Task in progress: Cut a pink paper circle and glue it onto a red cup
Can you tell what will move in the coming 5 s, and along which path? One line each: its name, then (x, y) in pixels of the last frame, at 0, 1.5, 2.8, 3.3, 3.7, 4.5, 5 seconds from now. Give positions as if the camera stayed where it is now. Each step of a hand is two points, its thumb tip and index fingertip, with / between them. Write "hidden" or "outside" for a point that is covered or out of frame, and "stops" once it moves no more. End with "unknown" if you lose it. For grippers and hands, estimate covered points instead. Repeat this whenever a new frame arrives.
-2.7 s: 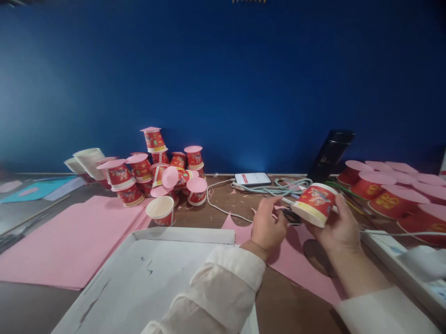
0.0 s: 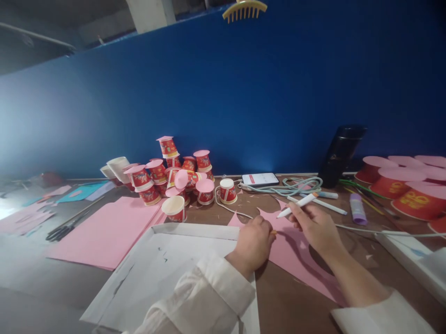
red paper cup: (227, 191) (229, 190) (266, 229) (266, 233) stops
white marker pen: (297, 206) (311, 203) (307, 202) (306, 209) (307, 211) (297, 233) (295, 247)
orange marker cap: (272, 233) hidden (215, 213) stops
left hand: (273, 232)/(270, 234) (233, 192)/(220, 181) (273, 238)/(263, 205) (274, 245)/(266, 209) (273, 247)/(267, 212) (271, 247)/(270, 214) (271, 244)/(269, 211)
right hand: (289, 201)/(291, 216) (297, 198)/(294, 200) (295, 199)/(292, 201) (292, 207)/(292, 212) (295, 211)/(296, 215) (284, 235)/(289, 241) (285, 253)/(277, 254)

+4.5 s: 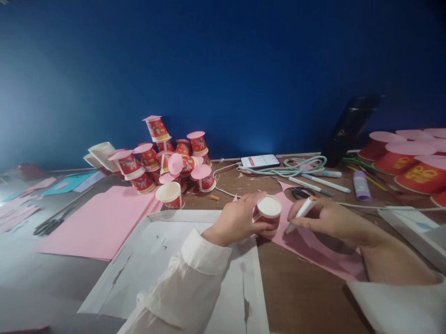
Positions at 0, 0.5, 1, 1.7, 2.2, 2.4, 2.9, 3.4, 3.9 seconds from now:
white marker pen: (301, 213) (300, 228) (296, 227) (299, 226) (300, 219) (300, 217) (299, 204) (295, 200) (293, 191)
right hand: (288, 216)/(292, 222) (289, 235)/(280, 235) stops

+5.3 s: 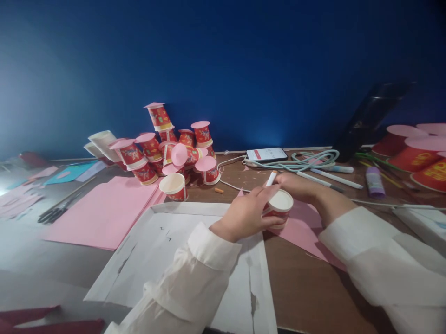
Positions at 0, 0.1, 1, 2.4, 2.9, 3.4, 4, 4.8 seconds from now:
red paper cup: (278, 210) (278, 210) (279, 210) (279, 211) (279, 211) (279, 210) (262, 184) (236, 181)
white marker pen: (270, 181) (268, 180) (245, 185) (242, 191) (260, 171) (283, 147) (370, 207) (337, 208)
left hand: (286, 222)/(282, 186) (285, 222)/(281, 186) (287, 223)/(282, 190) (285, 222)/(281, 191) (285, 221)/(280, 190) (286, 221)/(278, 188) (272, 191)/(254, 162) (244, 185)/(226, 163)

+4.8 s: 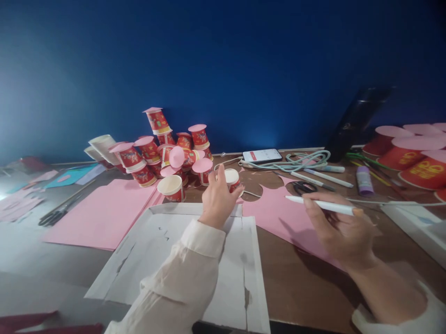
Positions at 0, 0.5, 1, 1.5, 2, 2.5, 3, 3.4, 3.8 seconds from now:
red paper cup: (231, 182) (231, 184) (231, 184) (231, 184) (243, 181) (267, 200) (272, 206) stops
white marker pen: (324, 205) (291, 201) (290, 206) (302, 201) (316, 194) (320, 193) (317, 195) stops
pink paper sheet with circular cutouts: (287, 217) (280, 211) (274, 211) (298, 221) stops
white cardboard box lid: (177, 252) (178, 253) (161, 262) (157, 264) stops
left hand: (239, 185)/(221, 165) (258, 235)/(258, 228) (237, 245)/(242, 233) (232, 191)/(210, 165) (250, 183)/(241, 167) (275, 206)/(271, 186) (277, 214)/(273, 192) stops
right hand: (306, 201)/(301, 197) (280, 208)/(277, 194) (282, 215)/(278, 200) (290, 209)/(288, 192) (306, 198)/(303, 183) (311, 194)/(308, 181) (306, 194)/(302, 184) stops

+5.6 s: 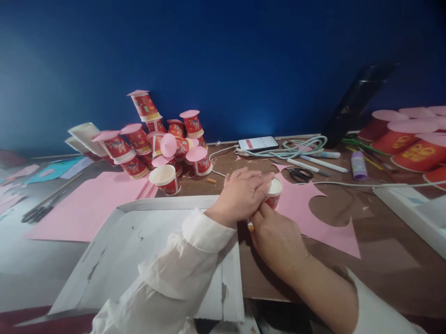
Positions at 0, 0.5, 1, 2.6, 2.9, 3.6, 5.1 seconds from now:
red paper cup: hidden hidden (270, 195) hidden (272, 195) (233, 165) (229, 159)
white marker pen: (250, 224) (253, 227) (266, 236) (330, 179) (293, 185) (288, 185) (296, 183)
right hand: (256, 219)/(249, 212) (257, 225)/(248, 214) (266, 233)/(254, 218) (316, 177)/(309, 168) (284, 181)/(279, 176) (284, 184)/(277, 178) (285, 180)/(280, 173)

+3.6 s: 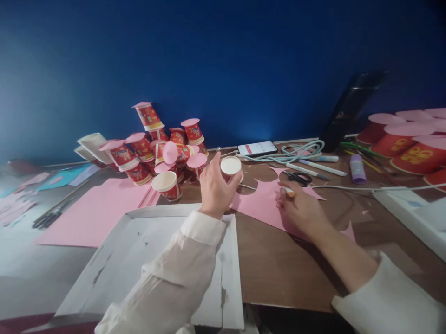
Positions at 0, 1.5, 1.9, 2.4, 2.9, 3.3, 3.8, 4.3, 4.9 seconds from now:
white marker pen: (287, 190) (294, 188) (293, 188) (295, 185) (304, 181) (300, 183) (293, 189) (290, 195) (290, 193)
orange marker cap: (212, 186) (212, 186) (212, 186) (212, 186) (212, 186) (225, 184) (246, 181) (254, 184) (257, 187)
left hand: (239, 171)/(221, 151) (226, 167)/(218, 154) (226, 169)/(220, 156) (243, 180)/(246, 182) (246, 190)/(247, 196) (210, 187)/(215, 187) (249, 185)/(246, 184) (256, 180)/(252, 183) (262, 182)/(256, 188)
right hand: (282, 189)/(276, 183) (283, 185)/(279, 178) (283, 187)/(278, 178) (287, 185)/(282, 175) (296, 180)/(292, 169) (291, 182)/(288, 174) (284, 189)/(276, 183) (280, 195)/(275, 190) (281, 189)/(273, 189)

